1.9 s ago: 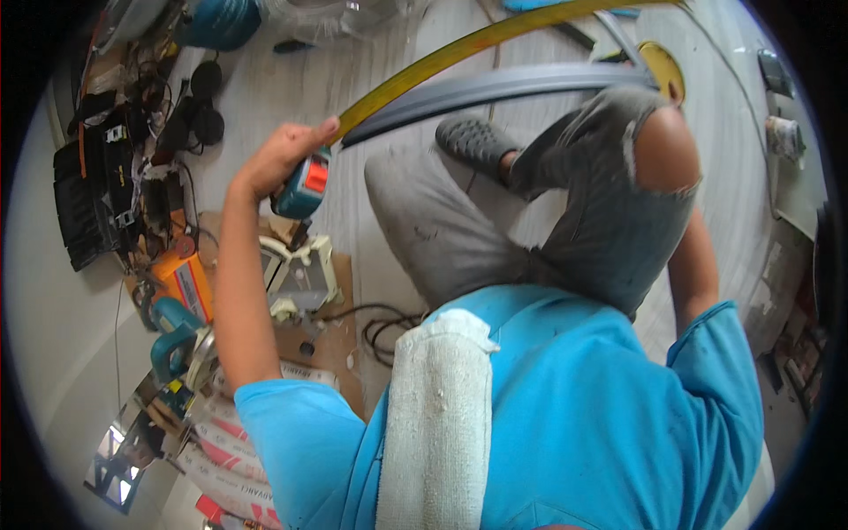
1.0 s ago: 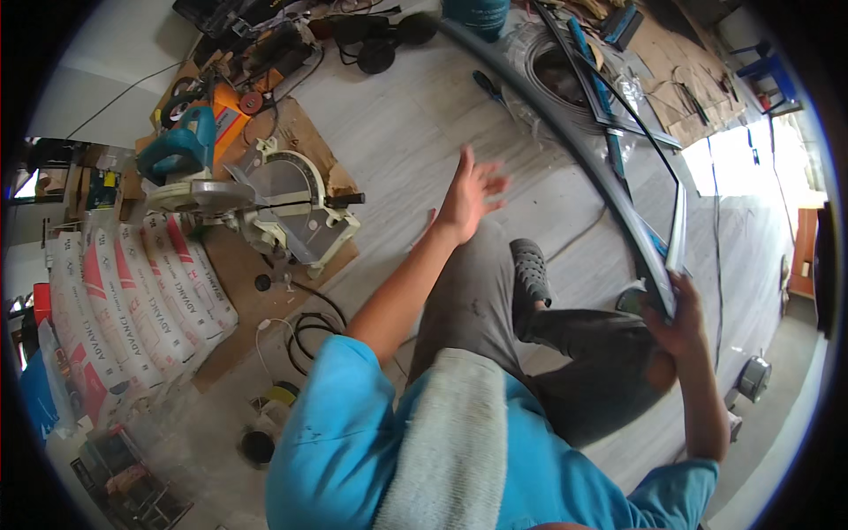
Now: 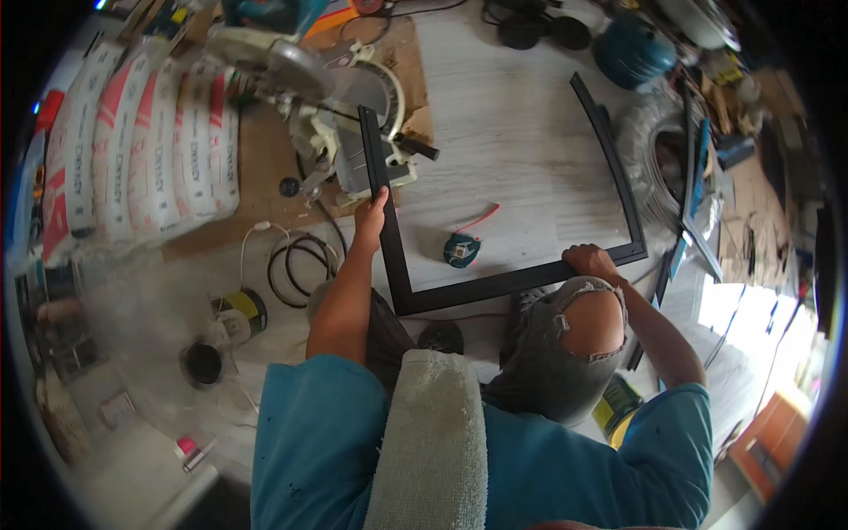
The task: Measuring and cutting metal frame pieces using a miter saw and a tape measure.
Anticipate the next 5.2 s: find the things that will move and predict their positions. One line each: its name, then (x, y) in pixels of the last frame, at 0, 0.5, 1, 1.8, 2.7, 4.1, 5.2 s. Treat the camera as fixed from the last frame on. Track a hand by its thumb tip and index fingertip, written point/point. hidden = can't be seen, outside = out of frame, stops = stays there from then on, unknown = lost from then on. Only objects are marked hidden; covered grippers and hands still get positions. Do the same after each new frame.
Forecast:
black U-shaped metal frame: (519, 280) (502, 267) (479, 269) stops
miter saw with teal handle: (298, 69) (298, 69) (298, 69) (296, 84) (319, 97) stops
left hand: (387, 188)/(392, 200) (367, 174)/(349, 186) (360, 179)/(344, 188) (367, 175)/(351, 184) stops
right hand: (570, 271)/(569, 263) (579, 255)/(576, 240) (450, 6)/(452, 6) outside/(334, 17) (359, 24)/(369, 47) (370, 30)/(376, 53) (353, 16)/(364, 38)

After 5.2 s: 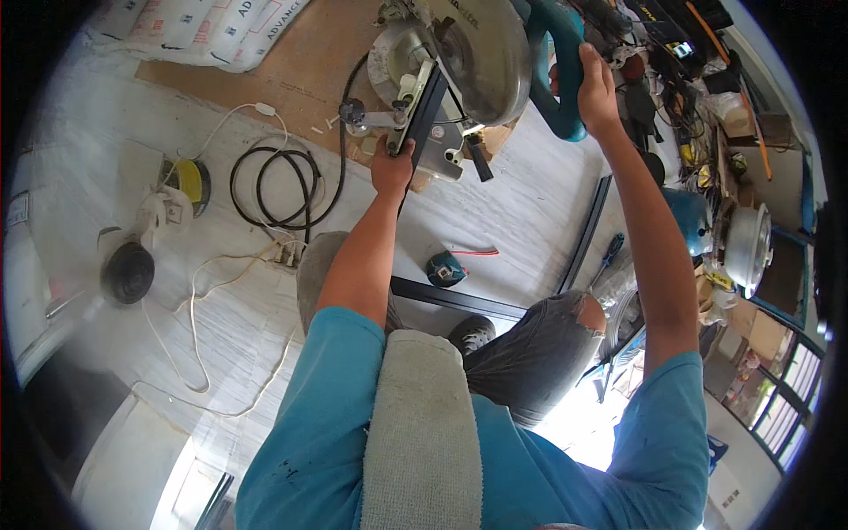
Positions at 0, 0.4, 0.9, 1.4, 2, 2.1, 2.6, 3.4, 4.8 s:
teal tape measure with yellow blade: (445, 269) (445, 269) (445, 269) (445, 269) (445, 269) (445, 269) (463, 277) (470, 366) (425, 274)
black U-shaped metal frame: (469, 303) (469, 303) (463, 302) (477, 303) (570, 349) (571, 352) (577, 370) (572, 374) (531, 382)
miter saw with teal handle: (470, 60) (472, 68) (473, 58) (476, 23) stops
left hand: (408, 140)/(390, 139) (411, 141)/(391, 137) (409, 141)/(390, 136) (398, 136)/(380, 131) (450, 220)/(449, 229) (463, 248)/(465, 254) (446, 287)/(456, 260) (476, 360)/(466, 357) (448, 273)/(438, 259)
right hand: (585, 44)/(559, 58) (578, 69)/(556, 79) (595, 12)/(569, 26) (504, 315)/(503, 299) (601, 328)/(609, 311) (599, 326)/(609, 307) (496, 370)/(499, 357) (479, 372)/(476, 355) (514, 367)/(509, 361)

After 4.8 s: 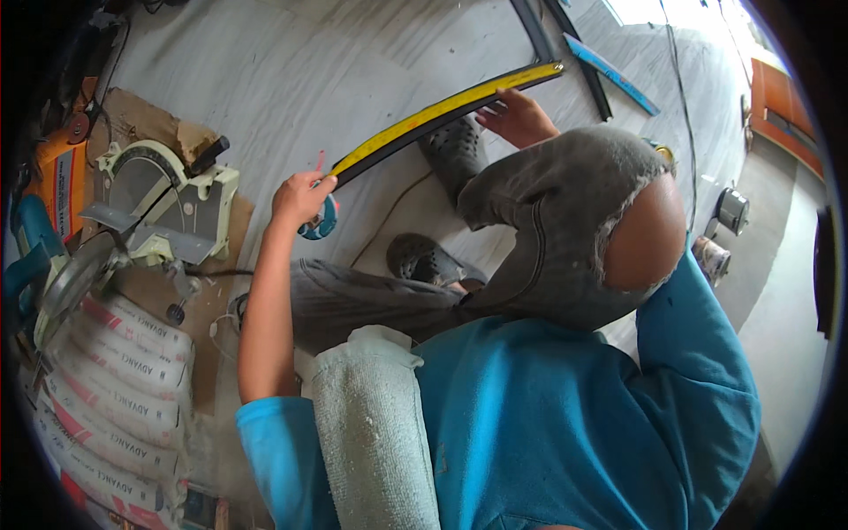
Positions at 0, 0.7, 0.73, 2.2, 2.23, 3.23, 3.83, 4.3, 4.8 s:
teal tape measure with yellow blade: (319, 220) (314, 331) (314, 333) (304, 365) (304, 366) (269, 334) (319, 169) (300, 185) (292, 203)
black U-shaped metal frame: (530, 73) (496, 143) (495, 142) (473, 83) (473, 84) (496, 96) (522, 14) outside outside
left hand: (334, 178)/(324, 180) (338, 250)/(331, 275) (338, 252)/(332, 279) (334, 278)/(324, 309) (333, 278)/(323, 309) (312, 236)/(305, 267) (309, 137)/(284, 153) (287, 168)/(248, 193) (270, 180)/(286, 162)
right hand: (501, 89)/(491, 92) (605, 38)/(591, 47) (606, 35)/(593, 46) (617, 15)/(611, 31) (617, 14)/(610, 31) (620, 29)/(585, 22) (544, 124)/(532, 103) (509, 49)/(527, 32) (475, 78)/(487, 78)

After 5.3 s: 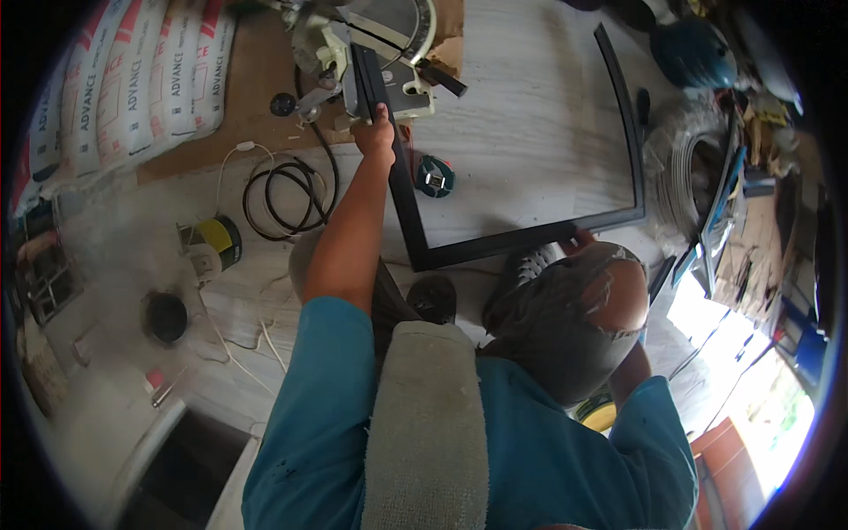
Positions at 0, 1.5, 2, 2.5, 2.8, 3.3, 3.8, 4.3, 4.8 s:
black U-shaped metal frame: (533, 236) (552, 215) (508, 225) stops
miter saw with teal handle: (358, 26) outside outside (321, 4) (326, 8) stops
left hand: (382, 102)/(369, 124) (361, 93)/(344, 105) (362, 97)/(345, 109) (358, 99)/(340, 112) (358, 100)/(340, 114) (359, 99)/(343, 112) (356, 99)/(344, 112) (358, 99)/(345, 111) (363, 98)/(345, 111)

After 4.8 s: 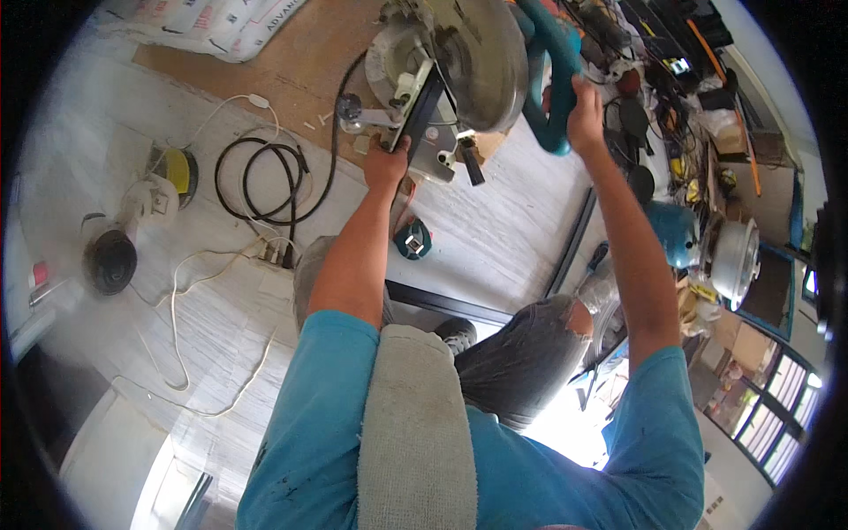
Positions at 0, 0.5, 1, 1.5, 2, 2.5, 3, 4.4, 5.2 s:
teal tape measure with yellow blade: (412, 238) (412, 238) (412, 238) (412, 238) (398, 218) (484, 314) (602, 492) (602, 469) (652, 435)
black U-shaped metal frame: (458, 307) (455, 309) (435, 300) (464, 330) (597, 416) (613, 415) (636, 400) (622, 435) (659, 437)
miter saw with teal handle: (469, 66) (471, 60) (495, 2) stops
left hand: (411, 139)/(384, 136) (407, 138)/(385, 135) (387, 136)/(362, 133) (408, 150)/(398, 159) (395, 264)/(418, 225) (490, 296)/(479, 295) (612, 460)/(620, 448) (633, 444)/(650, 407) (704, 408)/(704, 374)
right hand: (577, 77)/(552, 85) (574, 80)/(552, 85) (547, 230)/(559, 230) (570, 334)/(589, 332) (685, 388)/(705, 382) (655, 413)/(666, 403) (609, 455)/(607, 435) (609, 473)/(600, 438) (621, 490)/(648, 450)

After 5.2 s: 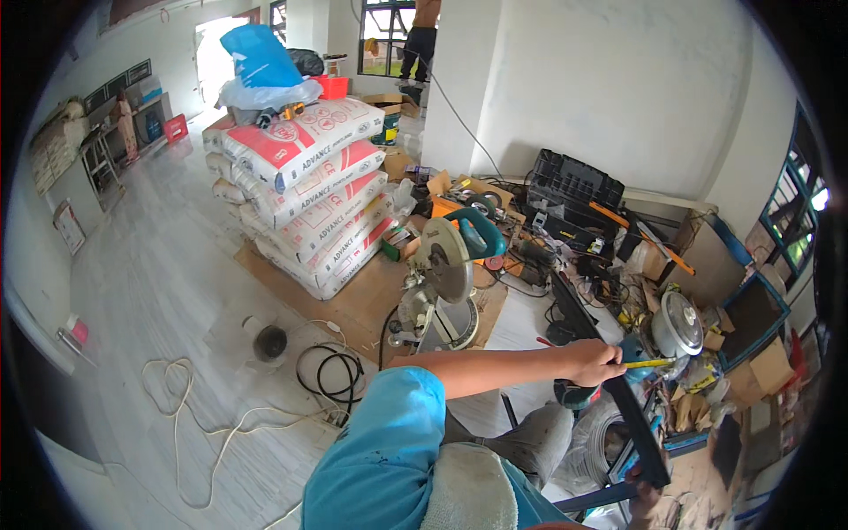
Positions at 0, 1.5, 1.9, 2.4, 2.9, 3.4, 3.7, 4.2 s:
teal tape measure with yellow blade: (576, 391) (573, 424) (582, 424) (583, 409) (542, 297) (535, 310) (536, 305) (548, 307)
black U-shaped metal frame: (639, 431) (623, 466) (620, 468) (618, 481) (608, 513) (592, 511) (590, 511) (599, 513)
left hand: (621, 370)/(611, 362) (611, 429)/(602, 419) (617, 430)/(611, 421) (617, 408)/(610, 397) (586, 300)/(567, 290) (581, 306)/(570, 306) (581, 304)/(561, 302) (596, 308)/(572, 304)
right hand: (643, 485)/(647, 452) (632, 462)/(637, 433) (623, 458)/(636, 436) (646, 476)/(646, 462) (685, 493)/(672, 480) (680, 490)/(669, 476) (671, 489)/(664, 477) (685, 484)/(675, 476)

